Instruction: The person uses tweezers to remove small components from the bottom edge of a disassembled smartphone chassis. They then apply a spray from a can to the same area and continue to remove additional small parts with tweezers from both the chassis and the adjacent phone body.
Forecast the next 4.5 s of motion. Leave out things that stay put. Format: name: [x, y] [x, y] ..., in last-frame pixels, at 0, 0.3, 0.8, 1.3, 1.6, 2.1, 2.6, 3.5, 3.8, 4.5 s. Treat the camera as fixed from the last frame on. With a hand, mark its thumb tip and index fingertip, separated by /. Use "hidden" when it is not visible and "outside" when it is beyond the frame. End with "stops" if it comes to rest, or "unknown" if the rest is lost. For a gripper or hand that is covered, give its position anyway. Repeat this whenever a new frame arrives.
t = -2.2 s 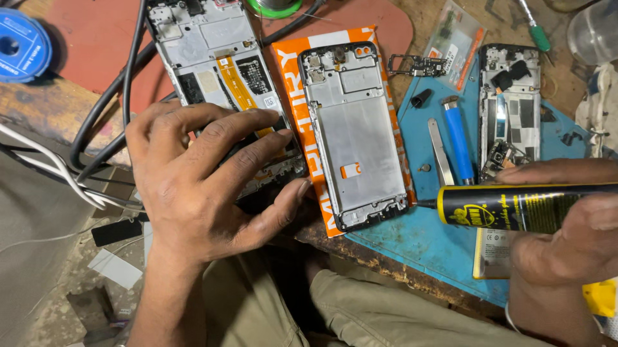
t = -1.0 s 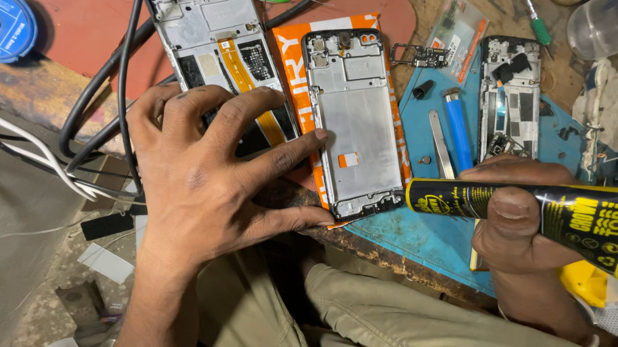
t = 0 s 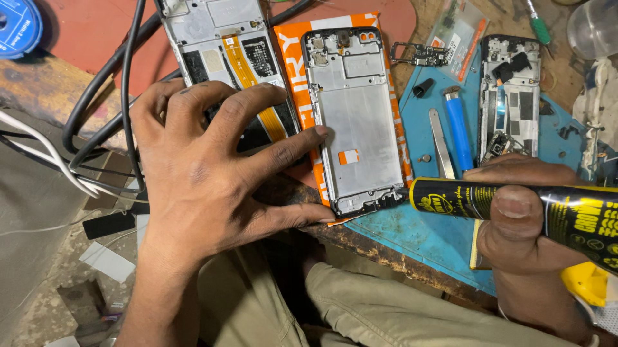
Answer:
black and yellow glue tube: [514, 205] [514, 204] [515, 207] [516, 208] [514, 208] [515, 208] [512, 208] [505, 209] [509, 208] [528, 192]
right hand: [511, 197]/[503, 196] [513, 196]/[503, 192] [512, 195]/[505, 186] [504, 193]/[495, 189] [502, 199]/[501, 200] [510, 194]/[500, 196] [501, 193]/[500, 210] [479, 204]/[496, 203] [490, 199]/[501, 205] [575, 191]/[539, 177]

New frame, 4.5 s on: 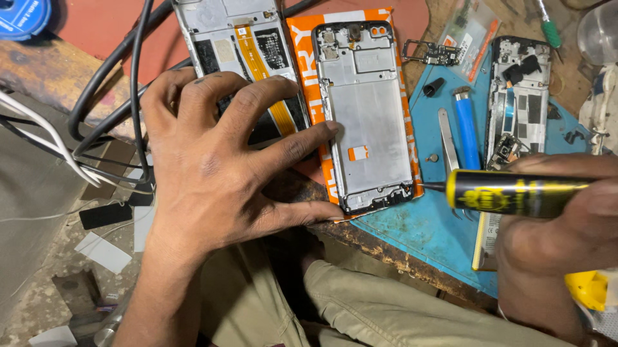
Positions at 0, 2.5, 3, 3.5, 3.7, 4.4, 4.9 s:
right hand: [590, 195]/[552, 181] [582, 134]/[584, 130] [454, 174]/[468, 134] [457, 164]/[505, 104] [449, 170]/[495, 106] [458, 166]/[519, 93] [472, 175]/[542, 96]

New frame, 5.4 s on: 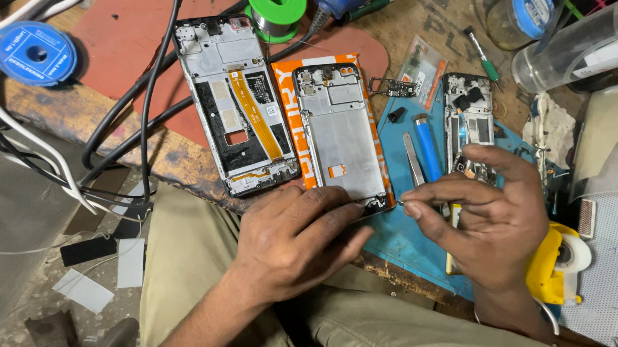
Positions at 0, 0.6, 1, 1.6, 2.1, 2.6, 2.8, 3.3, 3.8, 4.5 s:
tiny round metal phone component: [400, 201] [402, 219] [405, 231] [408, 225] [381, 200] [377, 199] [376, 199] hidden hidden hidden
left hand: [362, 228]/[355, 207] [399, 229]/[393, 211] [394, 248]/[397, 229] [384, 240]/[380, 197] [352, 227]/[356, 185] [351, 227]/[360, 191] [351, 226]/[359, 193] [350, 224]/[350, 200] [343, 221]/[338, 206] [341, 222]/[334, 211]
right hand: [414, 208]/[466, 153] [422, 218]/[459, 159] [421, 231]/[447, 163] [417, 226]/[451, 163] [389, 209]/[423, 163] [386, 205]/[405, 160] [384, 205]/[399, 163] [403, 207]/[399, 187] [399, 221]/[381, 201] [391, 226]/[379, 200]

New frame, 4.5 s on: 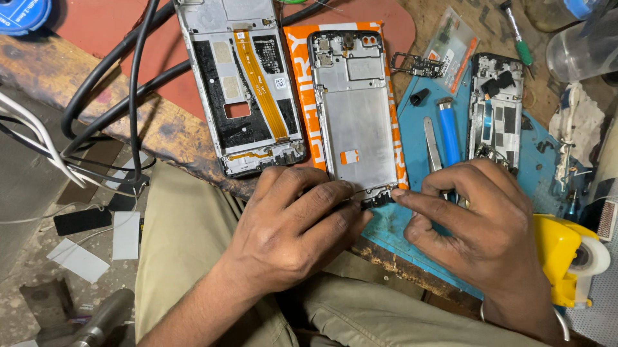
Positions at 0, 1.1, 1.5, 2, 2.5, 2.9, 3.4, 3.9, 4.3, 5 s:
dark bottle with green label: hidden hidden hidden hidden hidden hidden outside [159, 101] [173, 95] [95, 87]
left hand: [359, 218]/[353, 205] [340, 283]/[326, 265] [314, 257]/[313, 248] [306, 256]/[311, 249] [220, 229]/[224, 203] outside outside [146, 148]/[221, 119] [154, 147]/[234, 117] [102, 127]/[184, 109]
right hand: [412, 223]/[403, 194] [474, 169]/[479, 159] [474, 170]/[477, 161] [490, 164]/[490, 156] [490, 165]/[493, 153] [495, 162]/[494, 157] [499, 163]/[499, 156] [508, 169]/[508, 162] [514, 172]/[515, 167] [512, 173]/[514, 166]

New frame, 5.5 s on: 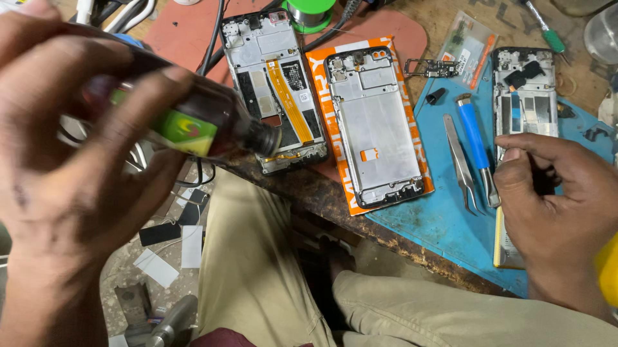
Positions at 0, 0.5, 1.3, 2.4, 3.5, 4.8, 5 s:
phone body with orange flex cable: [273, 91] [273, 91] [273, 91] [273, 90] [267, 69] [299, 93] [298, 94]
curved metal tweezers: [460, 164] [460, 164] [460, 164] [493, 147] [366, 197] [355, 199] [356, 199]
left hand: [147, 137]/[159, 99] outside outside [245, 114]/[183, 44] [175, 56]/[257, 31] [196, 98]/[281, 81] [196, 97]/[280, 82]
right hand: [508, 150]/[508, 141] [501, 155]/[503, 141] [496, 139]/[499, 132] [487, 154]/[531, 112] [335, 203]/[359, 179] [303, 215]/[323, 190] [303, 213]/[323, 190]

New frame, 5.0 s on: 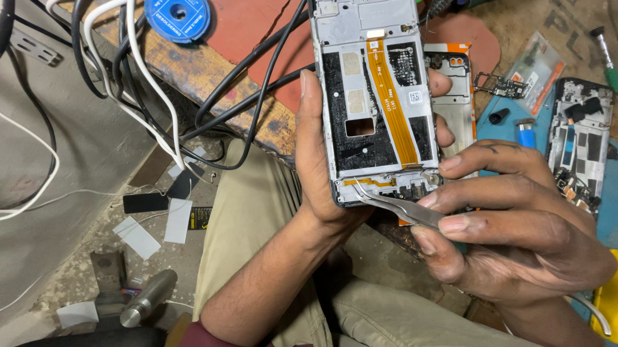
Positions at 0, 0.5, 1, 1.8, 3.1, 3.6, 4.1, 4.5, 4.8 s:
right hand: [415, 233]/[461, 215] [415, 232]/[463, 214] [412, 235]/[459, 217] [410, 241]/[455, 220] [408, 236]/[449, 221] [408, 233]/[448, 218] [407, 231]/[445, 218] [407, 233]/[442, 218] [403, 228]/[441, 210]

